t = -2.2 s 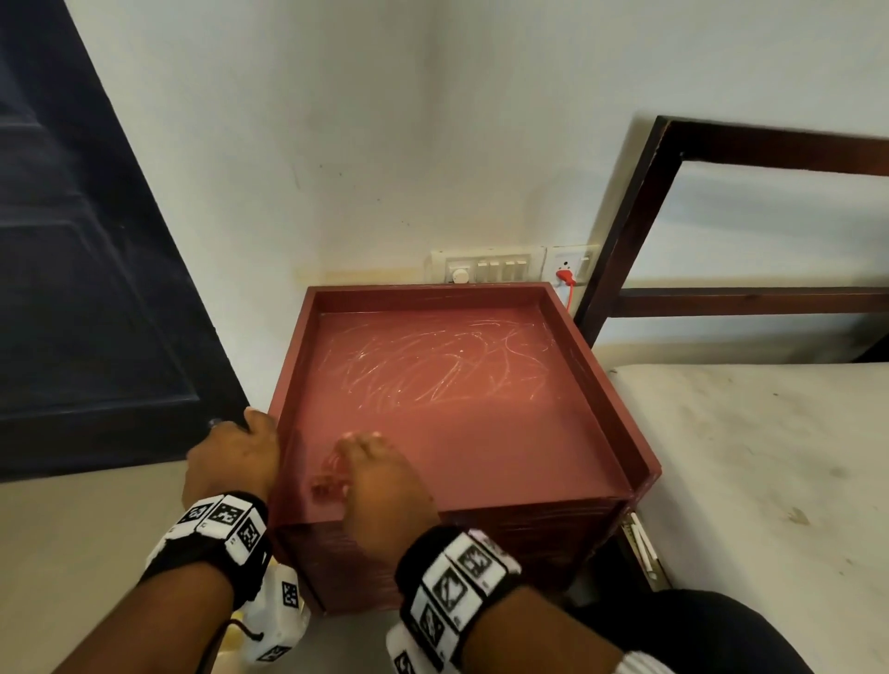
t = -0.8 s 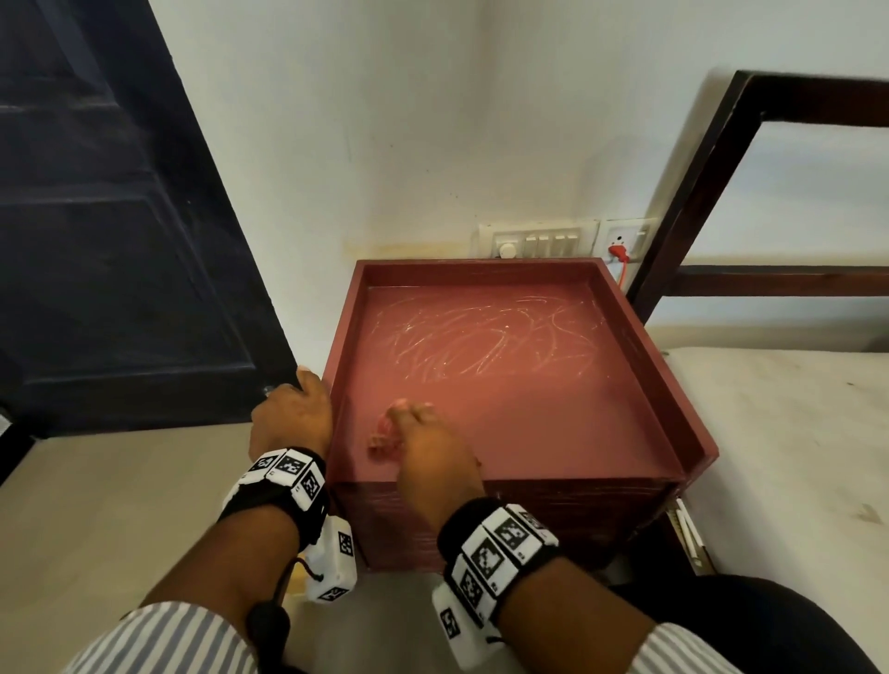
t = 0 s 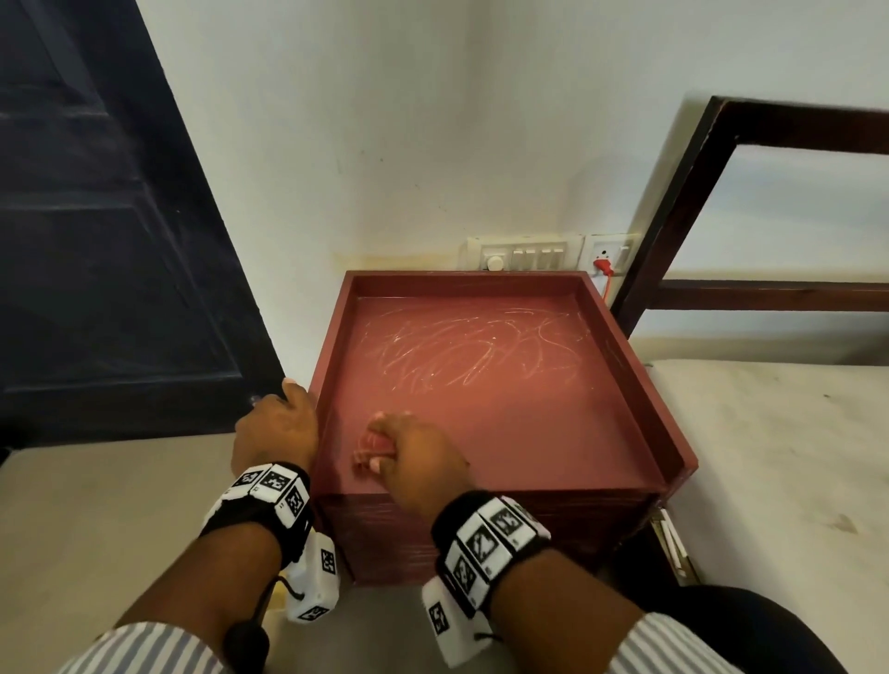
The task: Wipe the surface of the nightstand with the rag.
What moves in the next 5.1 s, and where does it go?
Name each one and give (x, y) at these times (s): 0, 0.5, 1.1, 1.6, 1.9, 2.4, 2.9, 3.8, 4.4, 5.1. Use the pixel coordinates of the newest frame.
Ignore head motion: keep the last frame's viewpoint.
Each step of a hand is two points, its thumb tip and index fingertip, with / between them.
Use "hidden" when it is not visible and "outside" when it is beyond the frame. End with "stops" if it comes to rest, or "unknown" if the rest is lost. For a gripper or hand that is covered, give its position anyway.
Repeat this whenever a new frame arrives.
red checked rag: (371, 450) (562, 399) (488, 430) (390, 392) (385, 375) (460, 463) (486, 355) (560, 373) (396, 386) (448, 409)
right hand: (373, 458)/(369, 424) (553, 406)/(559, 394) (509, 450)/(477, 426) (400, 377)/(407, 380) (394, 366)/(396, 365) (482, 463)/(452, 456) (493, 351)/(499, 357) (576, 370)/(589, 351) (385, 389)/(402, 388) (455, 405)/(446, 384)

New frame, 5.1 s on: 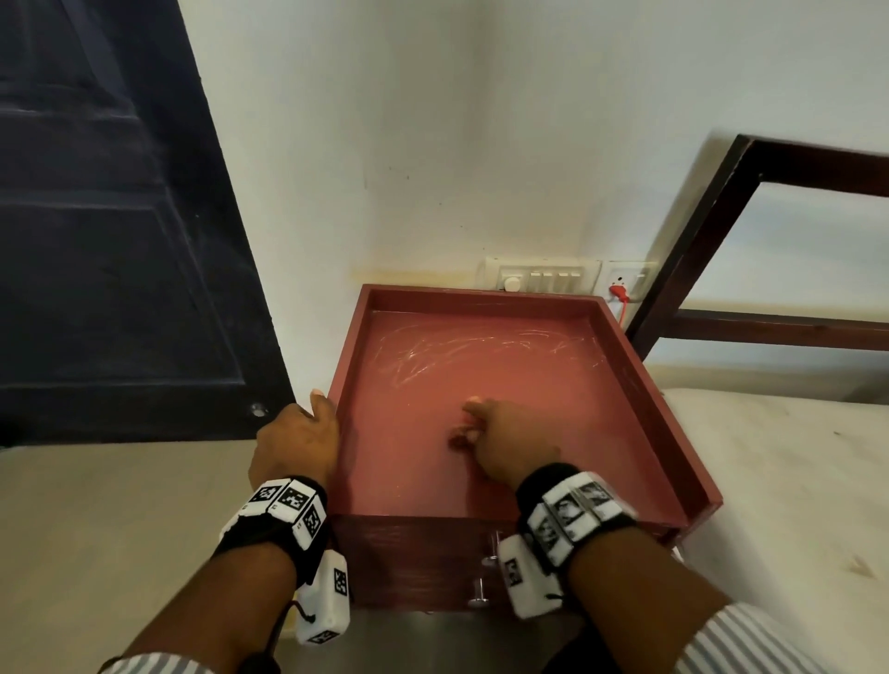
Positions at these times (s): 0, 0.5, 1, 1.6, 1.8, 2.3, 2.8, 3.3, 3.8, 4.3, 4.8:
red checked rag: (465, 431) (465, 463) (374, 459) (523, 432) (378, 473) (572, 460) (571, 468) (530, 466) (540, 412) (375, 466) (367, 431)
right hand: (474, 427)/(464, 405) (475, 461)/(458, 444) (387, 461)/(380, 450) (526, 437)/(526, 411) (398, 486)/(376, 452) (568, 456)/(573, 430) (600, 445)/(595, 427) (519, 448)/(532, 410) (529, 383)/(561, 358) (364, 466)/(365, 399) (371, 408)/(361, 409)

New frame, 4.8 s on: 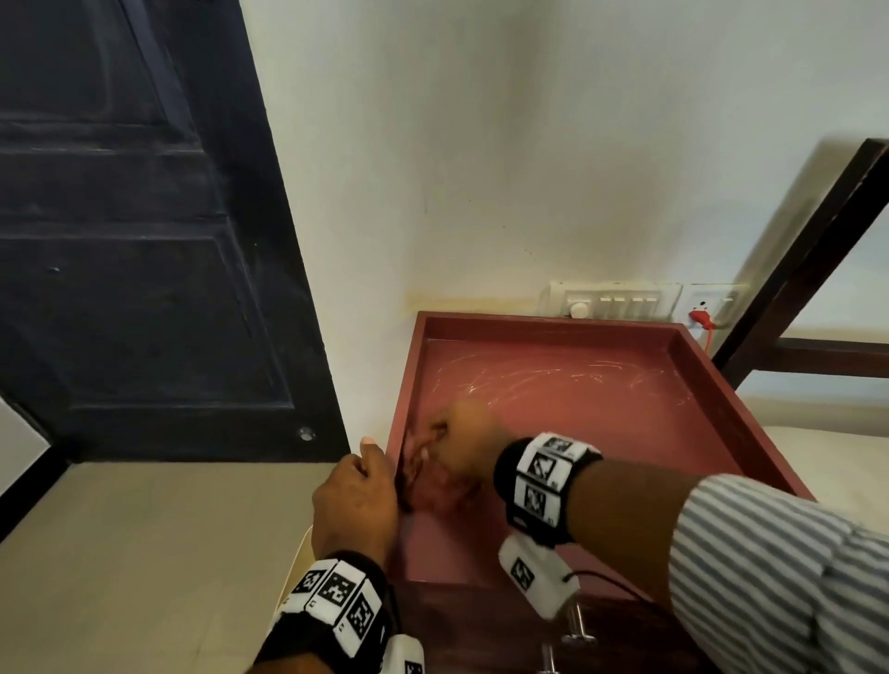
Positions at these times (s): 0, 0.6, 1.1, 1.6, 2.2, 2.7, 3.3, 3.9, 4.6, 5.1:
red checked rag: (431, 479) (403, 474) (400, 396) (444, 320) (493, 328) (438, 361) (439, 384) (440, 411) (468, 409) (491, 407)
left hand: (361, 434)/(382, 477) (342, 427)/(384, 465) (369, 431)/(375, 466) (365, 443)/(379, 474) (366, 443)/(382, 476) (366, 441)/(384, 480) (354, 423)/(381, 466) (362, 425)/(383, 479) (366, 426)/(389, 479) (371, 426)/(388, 479)
right hand: (434, 453)/(423, 455) (393, 458)/(412, 478) (413, 380)/(416, 386) (459, 312)/(459, 313) (490, 327)/(496, 321) (432, 358)/(430, 345) (412, 594)/(414, 558) (429, 372)/(427, 370) (441, 349)/(437, 347) (494, 413)/(485, 410)

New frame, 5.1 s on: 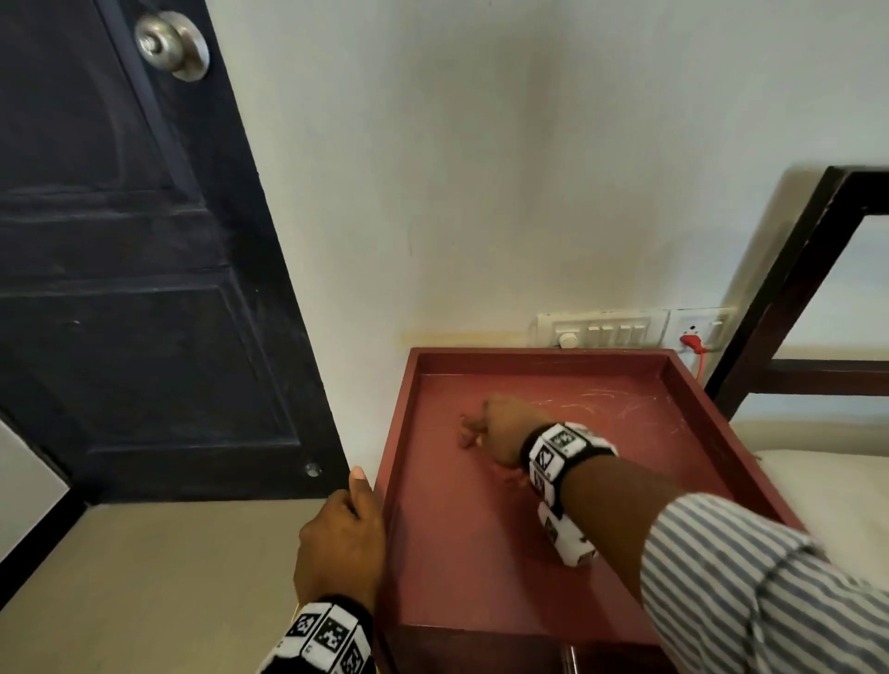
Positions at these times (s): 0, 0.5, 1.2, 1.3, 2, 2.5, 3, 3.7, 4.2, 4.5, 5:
red checked rag: (479, 442) (457, 505) (430, 414) (420, 445) (624, 576) (446, 509) (436, 446) (534, 383) (542, 529) (567, 529) (540, 393)
left hand: (354, 468)/(373, 519) (359, 474)/(365, 512) (357, 471)/(374, 517) (357, 470)/(370, 515) (359, 473)/(353, 517) (362, 471)/(359, 512) (364, 470)/(371, 525) (360, 470)/(374, 528) (365, 482)/(360, 520) (369, 480)/(364, 519) (363, 472)/(370, 529)
right hand: (483, 448)/(474, 445) (468, 504)/(440, 504) (432, 417)/(418, 413) (427, 449)/(408, 447) (645, 589)/(614, 559) (464, 502)/(436, 498) (459, 476)/(433, 439) (548, 397)/(526, 389) (581, 560)/(537, 519) (609, 552)/(562, 523) (567, 401)/(534, 386)

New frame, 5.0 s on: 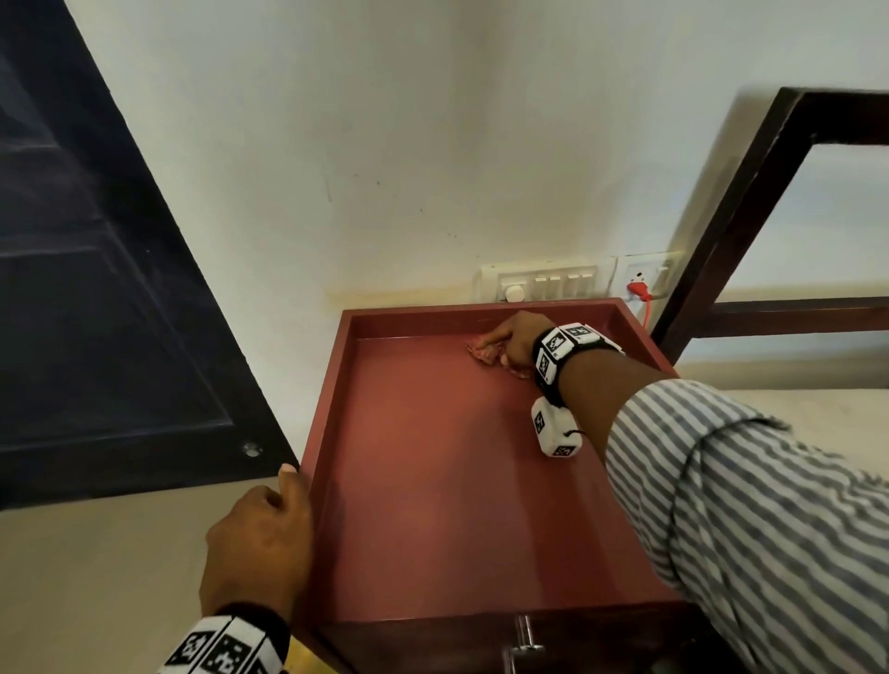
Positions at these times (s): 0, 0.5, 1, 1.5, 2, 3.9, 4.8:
red checked rag: (488, 352) (521, 498) (534, 432) (360, 555) (664, 495) (633, 395) (753, 432)
left hand: (283, 459)/(298, 520) (283, 470)/(287, 517) (286, 475)/(286, 514) (276, 475)/(286, 521) (279, 478)/(287, 519) (292, 484)/(286, 527) (294, 479)/(301, 519)
right hand: (515, 358)/(480, 344) (560, 527)/(517, 500) (564, 450)/(523, 436) (392, 574)/(357, 565) (713, 545)/(660, 504) (637, 425)/(636, 418) (750, 408)/(715, 421)

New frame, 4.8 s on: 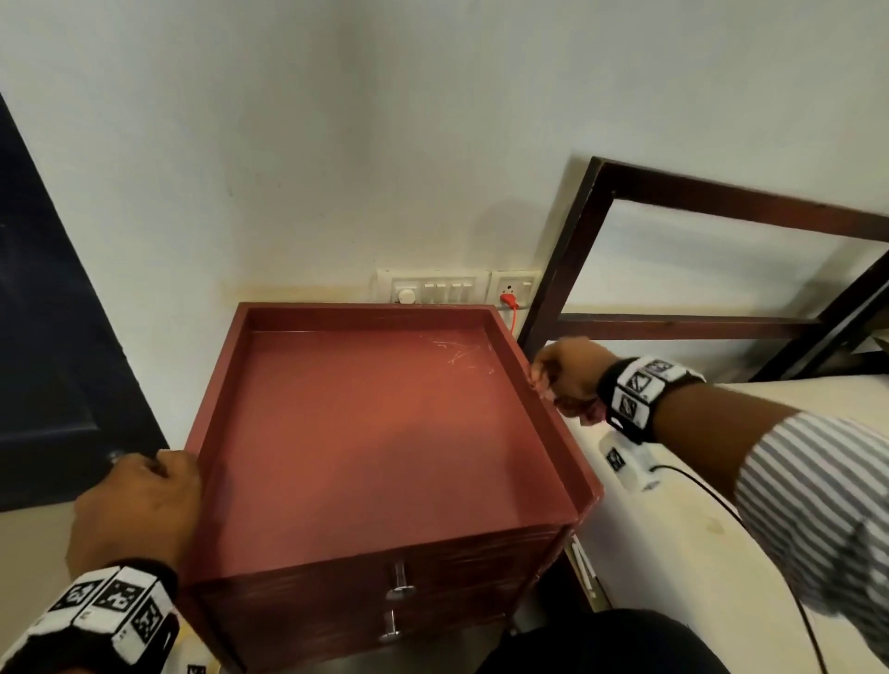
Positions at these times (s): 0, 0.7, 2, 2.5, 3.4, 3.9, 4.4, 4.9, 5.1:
red checked rag: (569, 400) hidden (404, 330) (425, 304) (448, 346) (460, 370) (473, 386) hidden hidden
right hand: (569, 383)/(546, 394) (472, 293)/(473, 293) (411, 328)/(414, 326) (433, 297)/(423, 291) (453, 329)/(459, 334) (465, 390)/(467, 379) (467, 408)/(471, 387) (445, 342)/(457, 342) (426, 347)/(431, 348)

